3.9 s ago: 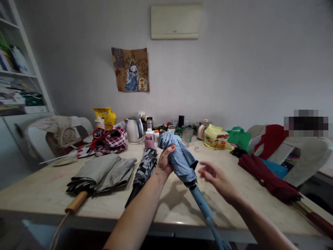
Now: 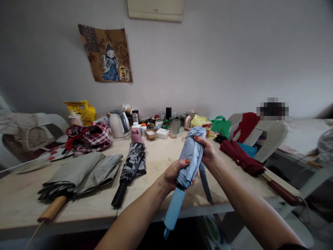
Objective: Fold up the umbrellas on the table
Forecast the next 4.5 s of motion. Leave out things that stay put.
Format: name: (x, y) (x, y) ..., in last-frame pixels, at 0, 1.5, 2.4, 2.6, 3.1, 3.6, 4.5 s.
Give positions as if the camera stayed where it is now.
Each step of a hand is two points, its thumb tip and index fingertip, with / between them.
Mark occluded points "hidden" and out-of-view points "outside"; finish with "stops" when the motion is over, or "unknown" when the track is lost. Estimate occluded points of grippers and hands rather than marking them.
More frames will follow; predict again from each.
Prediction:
light blue folding umbrella: (188, 165) (170, 156) (183, 158) (183, 156) (180, 156) (182, 164) (184, 171)
left hand: (189, 161)/(195, 169) (178, 156)/(174, 151) (178, 161)/(180, 158) (178, 160)/(179, 157) (174, 159)/(176, 157) (178, 162)/(179, 160) (180, 168)/(182, 166)

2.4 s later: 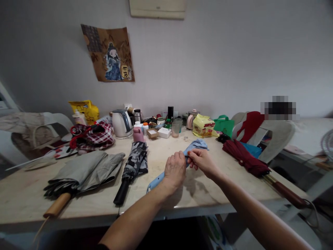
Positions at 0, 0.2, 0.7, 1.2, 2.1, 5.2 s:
light blue folding umbrella: (185, 157) (185, 155) (180, 155) (181, 163) (185, 170) (245, 177)
gray camouflage folding umbrella: (135, 163) (135, 163) (135, 163) (135, 163) (135, 163) (174, 150)
left hand: (180, 160)/(181, 157) (180, 159)/(181, 156) (176, 158)/(177, 156) (180, 162)/(180, 160) (182, 168)/(183, 165) (168, 148)/(175, 156)
right hand: (186, 153)/(189, 159) (187, 158)/(185, 150) (189, 161)/(186, 166) (190, 155)/(189, 160) (189, 162)/(189, 161) unknown

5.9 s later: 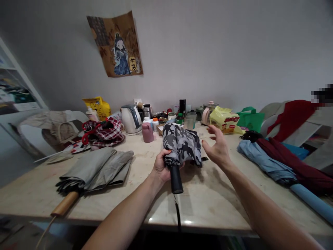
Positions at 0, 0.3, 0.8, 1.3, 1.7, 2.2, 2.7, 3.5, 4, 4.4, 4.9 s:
gray camouflage folding umbrella: (180, 147) (188, 145) (199, 147) (230, 151) (206, 167) (207, 139) (242, 101) (241, 107) (240, 57) (247, 18) outside
left hand: (171, 151)/(173, 149) (171, 150)/(177, 151) (146, 142)/(165, 148) (158, 138)/(165, 139) (174, 142)/(169, 133) (184, 144)/(182, 140) (205, 146)/(208, 149) (208, 113)/(219, 126) (221, 88)/(235, 94) (219, 86)/(235, 90) (213, 79)/(226, 81)
right hand: (203, 143)/(205, 128) (179, 174)/(170, 163) (226, 94)/(224, 92) (225, 62)/(230, 68) (204, 104)/(208, 102) (226, 75)/(237, 71) (237, 88)/(247, 76) (214, 147)/(209, 136) (230, 135)/(221, 126) (226, 129)/(218, 117) (224, 129)/(216, 118)

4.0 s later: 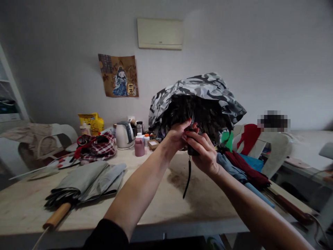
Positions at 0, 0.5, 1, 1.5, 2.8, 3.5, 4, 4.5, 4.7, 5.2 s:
gray camouflage folding umbrella: (191, 111) (193, 97) (189, 82) (188, 79) (188, 117) (175, 155) (178, 181) stops
left hand: (189, 119)/(195, 124) (189, 117)/(197, 121) (186, 114)/(192, 116) (188, 111)/(195, 114) (178, 156)/(183, 145) (178, 146)/(170, 117) (174, 151)/(170, 135) (177, 149)/(176, 134) (176, 145)/(177, 141) (180, 150)/(179, 139)
right hand: (192, 145)/(184, 139) (191, 142)/(185, 135) (191, 142)/(185, 136) (192, 137)/(186, 132) (199, 137)/(205, 130) (186, 126)/(195, 117) (176, 130)/(180, 128) (174, 131)/(176, 133) (183, 132)/(181, 132) (190, 155)/(189, 148)

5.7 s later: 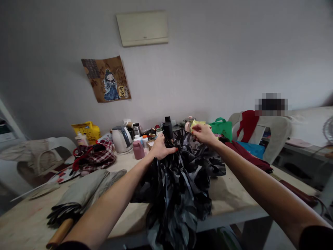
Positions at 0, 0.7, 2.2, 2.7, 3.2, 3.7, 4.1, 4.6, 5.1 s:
left hand: (176, 149)/(172, 141) (176, 147)/(175, 145) (182, 147)/(180, 141) (180, 145)/(175, 142) (180, 146)/(174, 137) (181, 156)/(174, 127) (149, 137)/(151, 134) (171, 157)/(170, 149) (169, 147)/(166, 143)
right hand: (190, 135)/(187, 133) (187, 132)/(178, 130) (179, 146)/(177, 147) (186, 132)/(180, 126) (178, 140)/(170, 137) (167, 145)/(169, 141) (172, 140)/(177, 140) (168, 139)/(173, 140) (170, 145)/(171, 139)

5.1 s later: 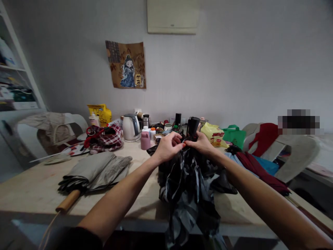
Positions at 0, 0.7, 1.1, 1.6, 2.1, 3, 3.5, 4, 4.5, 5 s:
gray camouflage folding umbrella: (190, 179) (188, 177) (185, 173) (184, 172) (183, 169) (186, 176) (181, 175) (181, 175) (182, 169) (185, 171)
right hand: (184, 142)/(184, 136) (181, 142)/(181, 136) (183, 138)/(185, 137) (183, 136)/(183, 133) (209, 145)/(206, 133) (193, 137)/(197, 132) (194, 173)/(193, 166) (190, 165)/(189, 166) (202, 140)/(198, 140) (194, 145)/(191, 145)

